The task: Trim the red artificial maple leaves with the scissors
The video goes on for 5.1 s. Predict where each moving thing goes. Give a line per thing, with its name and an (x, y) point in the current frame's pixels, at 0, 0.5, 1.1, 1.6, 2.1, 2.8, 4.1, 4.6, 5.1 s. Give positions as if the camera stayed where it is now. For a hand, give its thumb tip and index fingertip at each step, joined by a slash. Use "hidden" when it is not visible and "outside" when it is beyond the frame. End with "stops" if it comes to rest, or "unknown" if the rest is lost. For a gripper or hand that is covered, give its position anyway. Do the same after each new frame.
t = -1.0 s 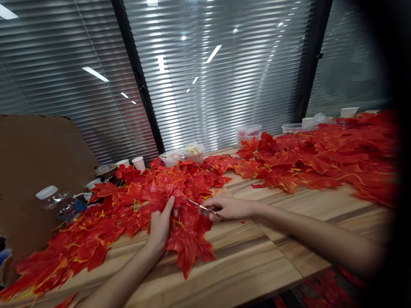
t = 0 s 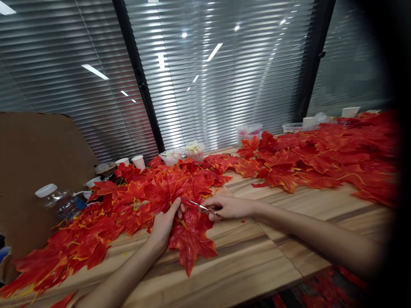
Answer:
left hand: (180, 199)/(184, 211) (182, 201)/(187, 213) (182, 201)/(187, 213) (182, 202)/(187, 213) (183, 202)/(187, 214) (184, 202)/(190, 215) (184, 201)/(187, 216) (184, 201)/(187, 217) (183, 202)/(185, 220)

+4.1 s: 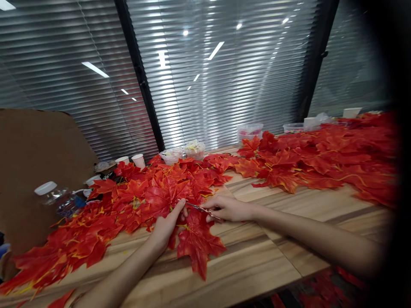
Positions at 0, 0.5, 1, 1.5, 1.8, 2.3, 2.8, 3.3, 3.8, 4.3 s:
right hand: (209, 218)/(201, 219) (209, 219)/(203, 221) (209, 219)/(206, 223) (208, 218)/(209, 222) (208, 218)/(210, 221) (208, 218)/(206, 221) stops

